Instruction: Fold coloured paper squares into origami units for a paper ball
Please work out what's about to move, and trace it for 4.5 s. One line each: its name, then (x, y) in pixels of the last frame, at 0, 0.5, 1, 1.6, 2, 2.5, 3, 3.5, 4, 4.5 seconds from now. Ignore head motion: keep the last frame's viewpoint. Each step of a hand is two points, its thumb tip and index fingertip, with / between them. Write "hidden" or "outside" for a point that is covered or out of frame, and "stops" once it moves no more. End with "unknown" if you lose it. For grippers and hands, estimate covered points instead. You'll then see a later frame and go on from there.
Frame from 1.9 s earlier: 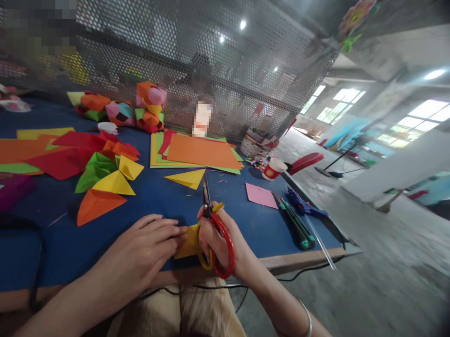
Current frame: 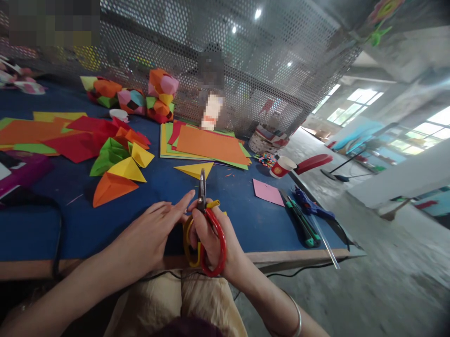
red and yellow handled scissors: (203, 229) (203, 229) (243, 223) (264, 200) (271, 205) stops
yellow paper square: (188, 229) (191, 228) (208, 229) (208, 228) (206, 229) (204, 227) (207, 223) stops
left hand: (178, 238)/(194, 194) (180, 238)/(196, 194) (172, 220)/(198, 193) (182, 222)/(193, 193) (199, 196)/(205, 179) (208, 201)/(211, 191) (202, 211)/(206, 195) (193, 219)/(198, 219) (175, 233)/(195, 243) (204, 231)/(200, 242)
right hand: (188, 207)/(192, 223) (191, 208)/(190, 220) (232, 205)/(229, 209) (268, 202)/(264, 194) (212, 246)/(210, 216) (212, 234)/(209, 215) (234, 219)/(218, 225) (228, 237)/(215, 241) (230, 241)/(215, 242) (215, 238)/(210, 244)

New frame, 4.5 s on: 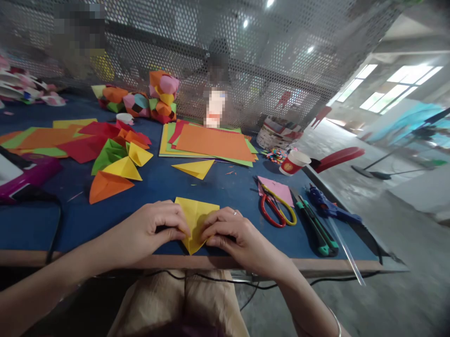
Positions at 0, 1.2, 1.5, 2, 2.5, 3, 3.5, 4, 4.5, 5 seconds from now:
yellow paper square: (195, 223) (196, 211) (196, 212) (195, 212) stops
left hand: (191, 230)/(189, 241) (185, 216)/(188, 230) (191, 214)/(194, 221) (188, 212)/(195, 216) (182, 226)/(186, 232) (169, 248)/(195, 237) (170, 245)/(201, 233) (173, 248)/(201, 238) (164, 250)/(195, 238) (182, 264)/(198, 238)
right hand: (203, 238)/(199, 245) (206, 237)/(201, 236) (206, 229)/(208, 228) (199, 220)/(206, 227) (199, 221)/(201, 220) stops

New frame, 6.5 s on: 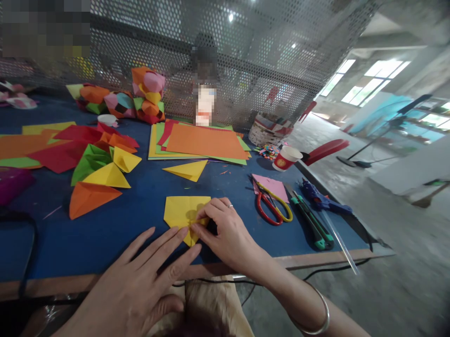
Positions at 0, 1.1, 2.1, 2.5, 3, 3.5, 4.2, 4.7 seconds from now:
left hand: (190, 297)/(197, 249) (191, 290)/(195, 248) (193, 288)/(195, 246) (190, 291)/(197, 247) (189, 290)/(191, 241) (165, 256)/(173, 221) (177, 259)/(176, 224) (194, 289)/(194, 251)
right hand: (195, 224)/(198, 226) (194, 227)/(205, 221) (215, 239)/(189, 233) (216, 248)/(189, 236) (215, 251)/(188, 238) (213, 251)/(188, 238) (212, 249)/(188, 240) (208, 251)/(188, 239)

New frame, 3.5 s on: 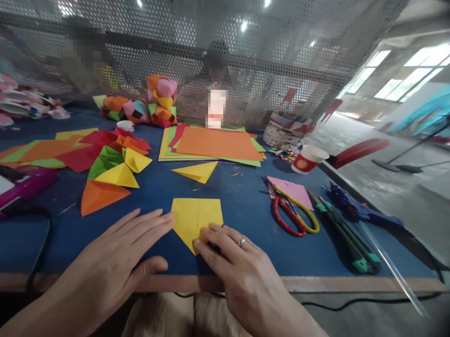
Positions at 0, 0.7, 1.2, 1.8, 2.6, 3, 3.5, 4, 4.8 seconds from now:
red and yellow handled scissors: (292, 210) (292, 210) (292, 210) (292, 210) (278, 203) (275, 237) (209, 235) (234, 217) (215, 231)
yellow paper square: (196, 221) (197, 223) (195, 219) (193, 223) (202, 226) (203, 229) (194, 234) (197, 230) (192, 231)
left hand: (167, 265)/(176, 226) (178, 270)/(179, 229) (195, 309)/(198, 262) (195, 315)/(198, 264) (202, 252)/(204, 240) (196, 246)/(210, 233) (191, 230)/(201, 236) (192, 230)/(203, 226) (188, 228)/(205, 213)
right hand: (220, 264)/(192, 247) (219, 262)/(192, 249) (214, 263)/(192, 247) (232, 248)/(212, 224) (274, 217)/(276, 199) (265, 226)/(250, 204) (195, 221)/(200, 209) (223, 205)/(224, 197) (203, 216)/(206, 211)

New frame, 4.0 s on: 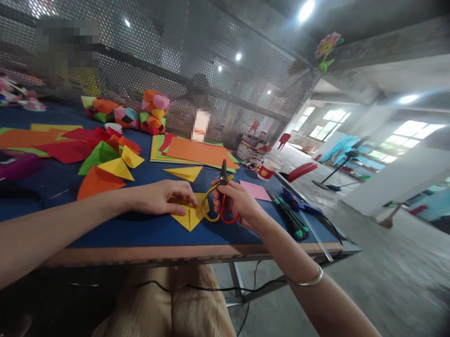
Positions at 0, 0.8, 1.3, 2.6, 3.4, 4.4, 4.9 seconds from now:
red and yellow handled scissors: (222, 197) (210, 204) (223, 196) (193, 203) (207, 212) (198, 203) (188, 195)
left hand: (187, 212)/(195, 210) (184, 210)/(197, 200) (182, 209)/(197, 198) unknown
right hand: (215, 187)/(214, 185) (200, 194)/(201, 193) (213, 186)/(215, 186) (184, 194)/(197, 187) (201, 204)/(210, 194) (189, 204)/(185, 206) (172, 197)/(178, 197)

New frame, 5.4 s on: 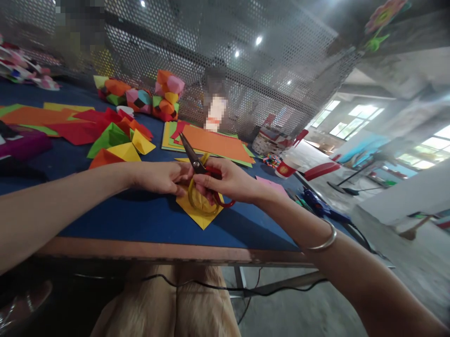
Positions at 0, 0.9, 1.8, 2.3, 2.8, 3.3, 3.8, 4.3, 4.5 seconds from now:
red and yellow handled scissors: (205, 182) (253, 163) (262, 184) stops
yellow paper square: (200, 208) (201, 203) (194, 191) (189, 198) (215, 204) (201, 191) (198, 193) (199, 193) (202, 195)
left hand: (189, 196)/(199, 189) (188, 196)/(212, 172) (203, 181)/(206, 172) (200, 171)/(200, 166) (207, 192)/(207, 191) (194, 184)/(190, 191) (191, 186)/(189, 193) (186, 197)/(193, 207) (186, 199)/(189, 212)
right hand: (185, 182)/(198, 180) (242, 172)/(243, 167) (213, 186)/(210, 162) (200, 182)/(200, 162) (212, 179)/(212, 165) (203, 206)/(209, 194) (209, 207)/(209, 205) (202, 218)/(204, 208) (210, 209)/(209, 215)

